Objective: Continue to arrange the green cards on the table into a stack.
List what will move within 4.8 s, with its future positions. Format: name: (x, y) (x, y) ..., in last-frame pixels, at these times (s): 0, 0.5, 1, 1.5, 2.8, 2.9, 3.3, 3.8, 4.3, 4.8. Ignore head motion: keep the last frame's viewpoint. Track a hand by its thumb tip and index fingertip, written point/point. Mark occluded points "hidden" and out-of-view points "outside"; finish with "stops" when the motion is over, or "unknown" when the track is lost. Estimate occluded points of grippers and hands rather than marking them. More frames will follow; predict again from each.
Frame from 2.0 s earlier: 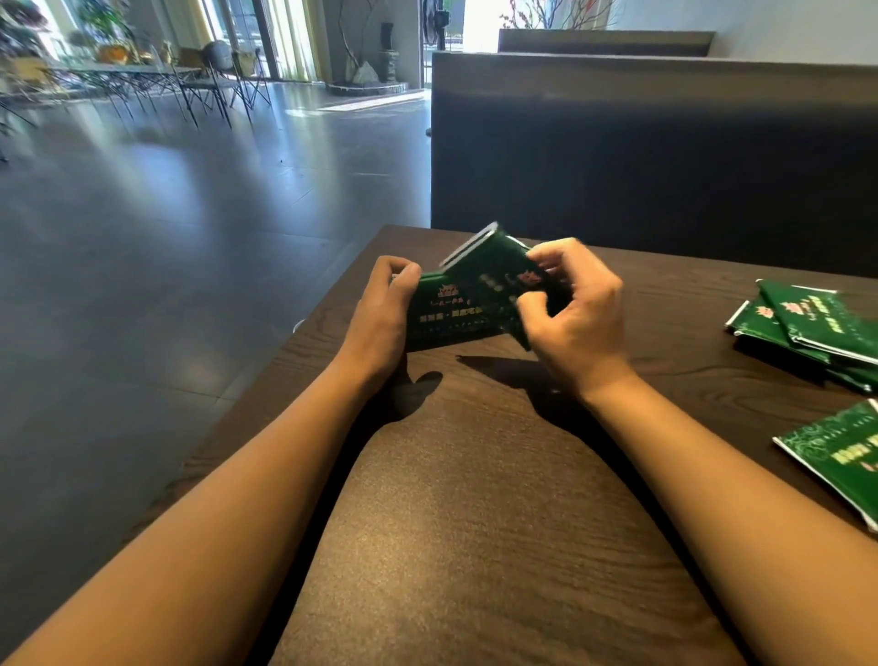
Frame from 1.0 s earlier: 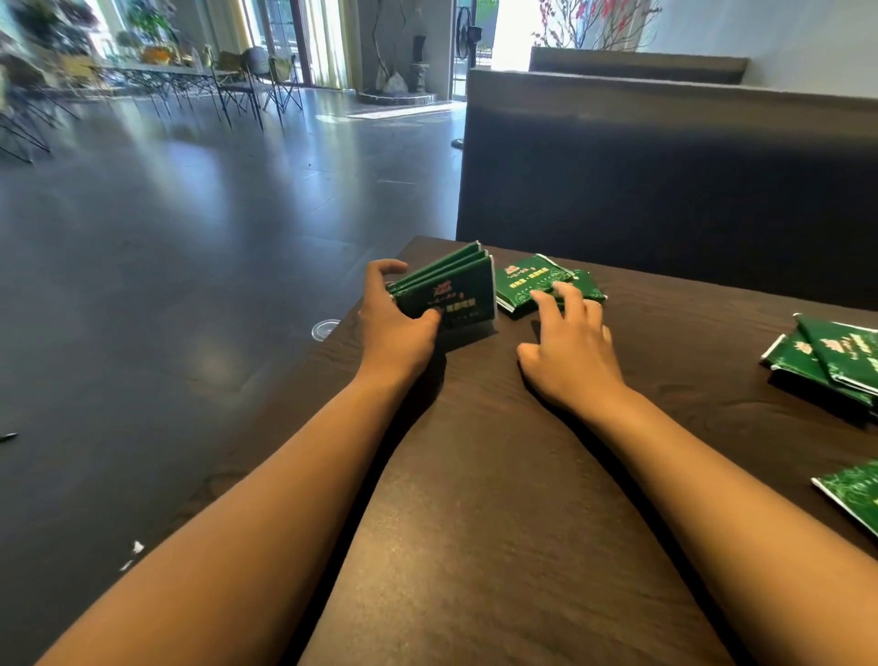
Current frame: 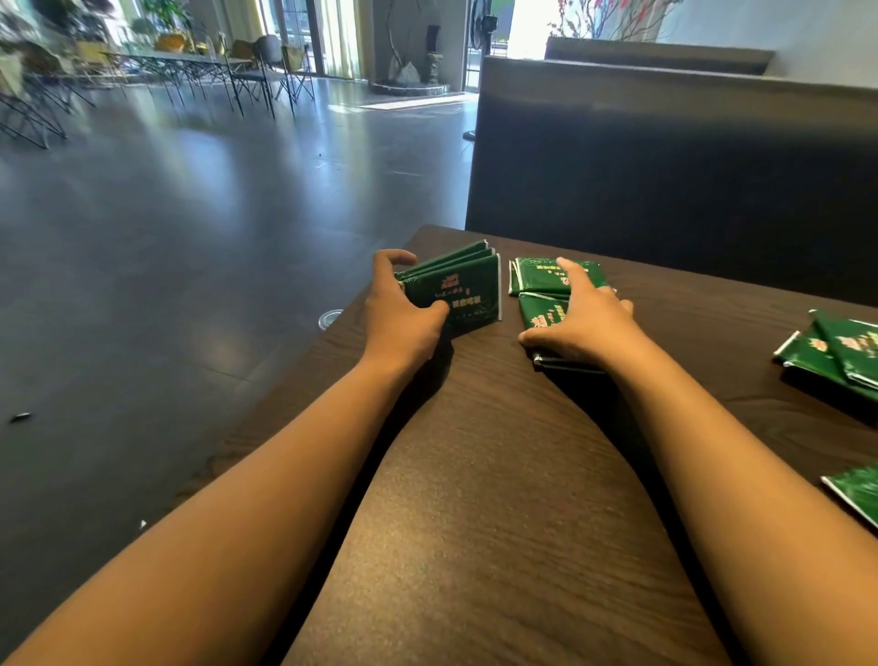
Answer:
green packet: (560, 330) (537, 359) (528, 366) (520, 310) hidden hidden hidden hidden hidden hidden
green packet: (551, 276) (551, 276) (551, 276) (551, 276) (551, 276) (557, 280) (545, 294) (543, 285) (543, 299) (546, 304)
left hand: (438, 307)/(414, 261) (443, 305)/(420, 263) (448, 298)/(430, 268) (441, 287)/(435, 268) (451, 308)/(427, 254) (451, 309)/(425, 256) (448, 303)/(421, 256) (443, 299)/(412, 254) (436, 300)/(411, 257) (466, 273)/(432, 248)
right hand: (514, 335)/(561, 260) (520, 335)/(554, 331) (517, 345)/(544, 334) (557, 284)/(543, 281) (561, 311)/(565, 273) (557, 308)/(560, 277) (540, 314)/(552, 280) (566, 282)/(568, 275) (543, 318)/(556, 280) (572, 278)/(563, 276)

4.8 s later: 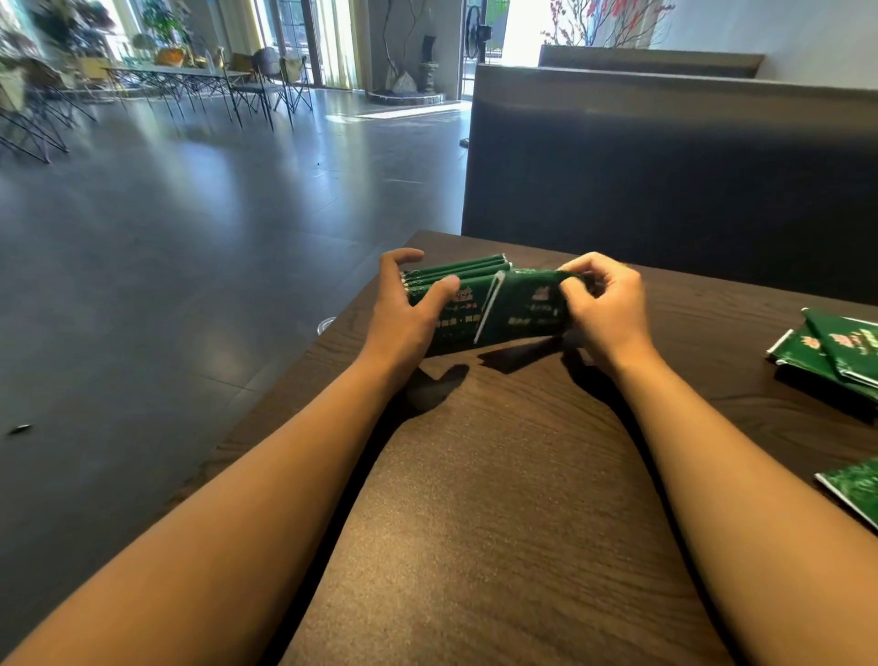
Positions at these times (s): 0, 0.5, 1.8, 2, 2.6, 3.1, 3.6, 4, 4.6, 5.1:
stack of green packets: (454, 299) (480, 295) (445, 291) (440, 289) (447, 288) (476, 295) (489, 314) (485, 316) (506, 311) (692, 332)
green packet: (528, 305) (493, 307) hidden hidden hidden hidden hidden hidden hidden hidden
green packet: (533, 278) (533, 278) (543, 287) (571, 272) (510, 307) (483, 308) hidden hidden hidden hidden
left hand: (458, 277)/(425, 253) (472, 321)/(446, 254) (435, 308)/(409, 262) (432, 307)/(404, 261) (427, 287)/(420, 261) (464, 318)/(441, 257) (484, 320)/(448, 249) (495, 341)/(464, 264) (520, 347)/(496, 298) (686, 368)/(656, 315)
right hand: (564, 281)/(555, 279) (505, 313)/(517, 237) (565, 296)/(571, 293) (601, 290)/(594, 290) (543, 304)/(532, 290) (520, 290)/(526, 235) (512, 267)/(519, 239) (517, 275)/(515, 274) (540, 271)/(542, 283) (792, 356)/(849, 315)

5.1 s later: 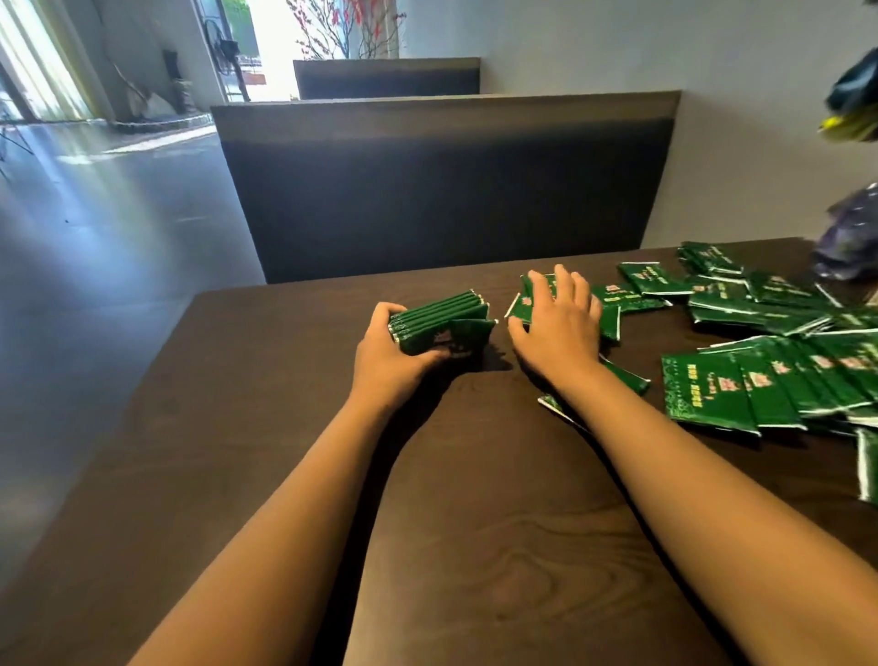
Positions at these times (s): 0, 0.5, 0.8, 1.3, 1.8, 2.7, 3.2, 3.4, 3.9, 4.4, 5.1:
stack of green packets: (442, 327) (423, 316) (419, 315) (445, 323) (473, 321) (515, 312) (389, 318) (356, 326) (354, 341) (347, 353) (344, 367)
green packet: (542, 294) (514, 312) (526, 318) (462, 334) hidden hidden hidden hidden hidden hidden hidden
green packet: (708, 390) (708, 390) (708, 390) (708, 390) (708, 390) (599, 392) (461, 370) (449, 371) (450, 347) (452, 330) (387, 404)
green packet: (604, 390) (604, 390) (604, 390) (604, 390) (604, 390) (604, 390) (604, 390) (604, 390) (604, 390) (604, 390) (517, 387)
green packet: (766, 384) (766, 384) (766, 384) (766, 384) (766, 384) (666, 394) (510, 366) hidden hidden hidden hidden
green packet: hidden hidden hidden hidden hidden (788, 399) (598, 349) (593, 348) (577, 343) stops
left hand: (447, 355)/(414, 322) (429, 339)/(392, 304) (428, 337)/(390, 303) (457, 357)/(415, 300) (469, 344)/(441, 306) (518, 334)/(480, 305) (392, 339)/(351, 313) (360, 350)/(322, 319) (358, 366)/(318, 330) (353, 378)/(308, 334) (362, 412)/(318, 334)
right hand: (514, 317)/(537, 278) (519, 333)/(520, 310) (557, 310)/(552, 293) (488, 339)/(489, 312) (553, 312)/(571, 284) (641, 366)/(679, 345) (503, 339)/(542, 318) (467, 327)/(503, 316) (447, 360)/(453, 310) (466, 355)/(458, 296) (418, 378)/(408, 358)

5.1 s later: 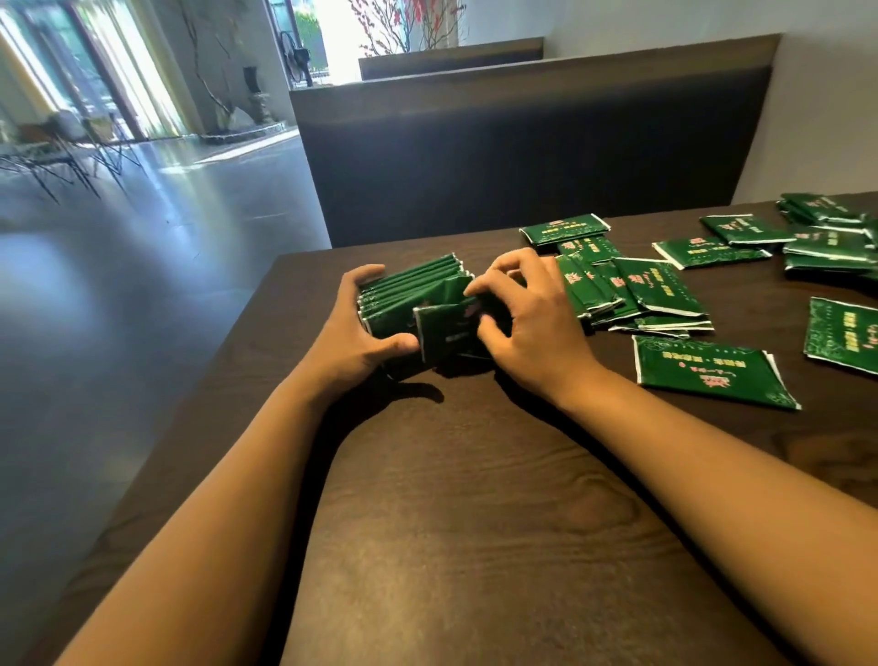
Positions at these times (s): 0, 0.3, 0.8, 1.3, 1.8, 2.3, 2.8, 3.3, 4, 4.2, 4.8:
stack of green packets: (412, 302) (417, 303) (394, 298) (391, 299) (392, 295) (394, 296) (399, 297) (411, 317) (426, 306) (425, 314) (410, 304)
green packet: (456, 330) (423, 314) hidden hidden hidden hidden hidden hidden hidden hidden hidden
green packet: (491, 337) (488, 339) (484, 341) (480, 349) (473, 351) (471, 339) (462, 235) (447, 308) (433, 327) hidden hidden
left hand: (429, 344)/(387, 273) (422, 338)/(387, 265) (400, 324)/(354, 270) (398, 320)/(353, 272) (398, 318)/(353, 273) (399, 317)/(354, 272) (400, 303)/(357, 268) (430, 332)/(404, 280) (416, 338)/(393, 265) (437, 351)/(398, 267) (422, 332)/(367, 259)
right hand: (486, 314)/(475, 293) (449, 331)/(455, 265) (471, 368)/(464, 333) (454, 382)/(449, 335) (455, 399)/(471, 369) (480, 362)/(481, 331) (521, 255)/(509, 230) (472, 329)/(479, 311) (465, 334)/(471, 252) (458, 361)/(454, 275) (486, 342)/(517, 317)

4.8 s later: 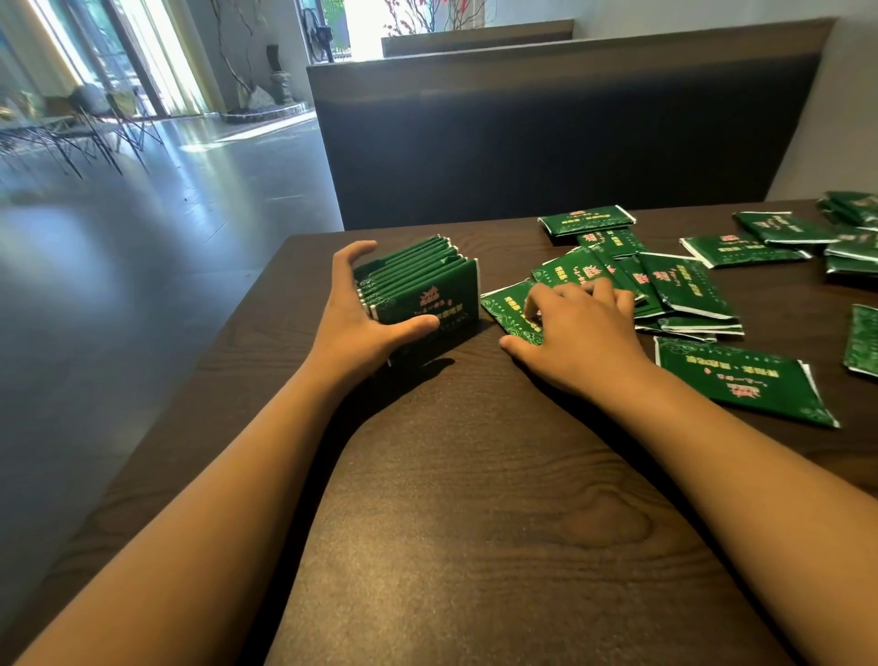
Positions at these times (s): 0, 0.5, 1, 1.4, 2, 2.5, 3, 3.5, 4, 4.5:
stack of green packets: (421, 293) (425, 295) (436, 300) (456, 307) (464, 313) (473, 326) (442, 304) stops
green packet: (516, 309) (523, 308) (536, 283) (480, 322) hidden hidden hidden hidden hidden hidden
green packet: (576, 272) (576, 272) (576, 272) (576, 272) (576, 272) (576, 272) (576, 272) (565, 282) (562, 267) (561, 254)
left hand: (432, 322)/(379, 244) (435, 323)/(378, 246) (436, 329)/(398, 252) (469, 348)/(422, 258) (461, 351)/(430, 258) (468, 361)/(445, 266) (439, 338)/(407, 259) (446, 335)/(403, 252) (450, 330)/(402, 253) (453, 328)/(404, 255)
right hand: (499, 336)/(532, 312) (516, 325)/(539, 242) (577, 269)/(556, 266) (492, 322)/(499, 251) (473, 346)/(505, 234) (485, 352)/(513, 238) (550, 267)/(571, 229) (556, 321)/(572, 247) (581, 287)/(587, 231) (603, 261)/(608, 249)

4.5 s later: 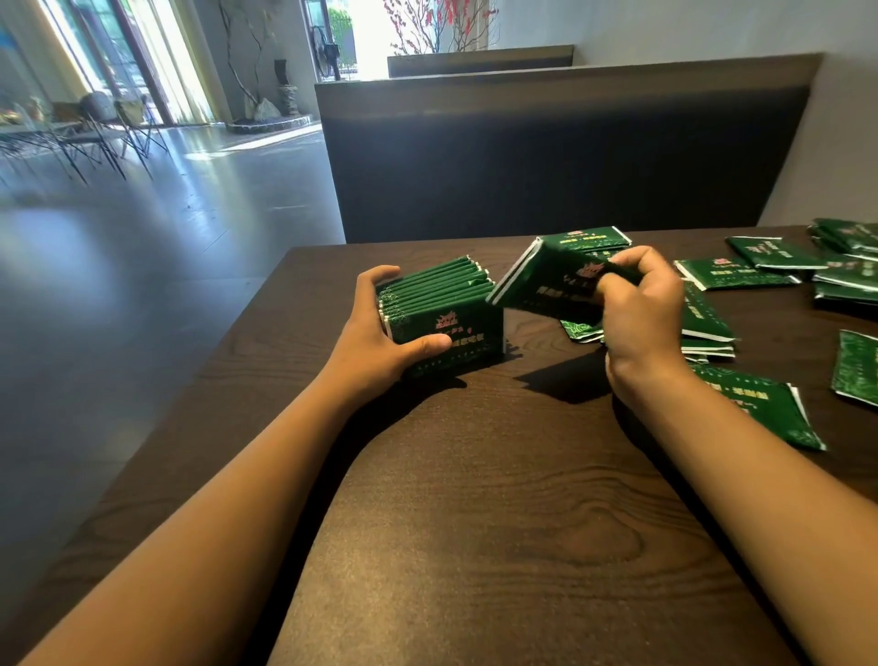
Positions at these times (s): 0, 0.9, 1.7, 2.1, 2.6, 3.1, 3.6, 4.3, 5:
stack of green packets: (442, 314) (477, 344) (474, 346) (471, 347) (468, 334) (460, 325) (447, 314) (446, 312) (476, 337)
green packet: (556, 280) (474, 371) hidden hidden hidden hidden hidden hidden hidden
green packet: (605, 298) (605, 298) (605, 298) (605, 298) (578, 298) (555, 296) (561, 287) (536, 316) (481, 371)
left hand: (450, 343)/(404, 271) (453, 384)/(443, 274) (464, 374)/(443, 285) (460, 375)/(441, 291) (454, 370)/(433, 300) (454, 357)/(420, 294) (453, 349)/(402, 271) (462, 354)/(407, 269) (453, 381)/(437, 273)
right hand: (598, 282)/(603, 271) (477, 371)/(525, 251) (498, 333)/(509, 296) (499, 322)/(504, 304) (562, 312)/(591, 275) (572, 311)/(565, 289) (601, 291)/(591, 277) (568, 304)/(554, 293) (561, 255)/(544, 243)

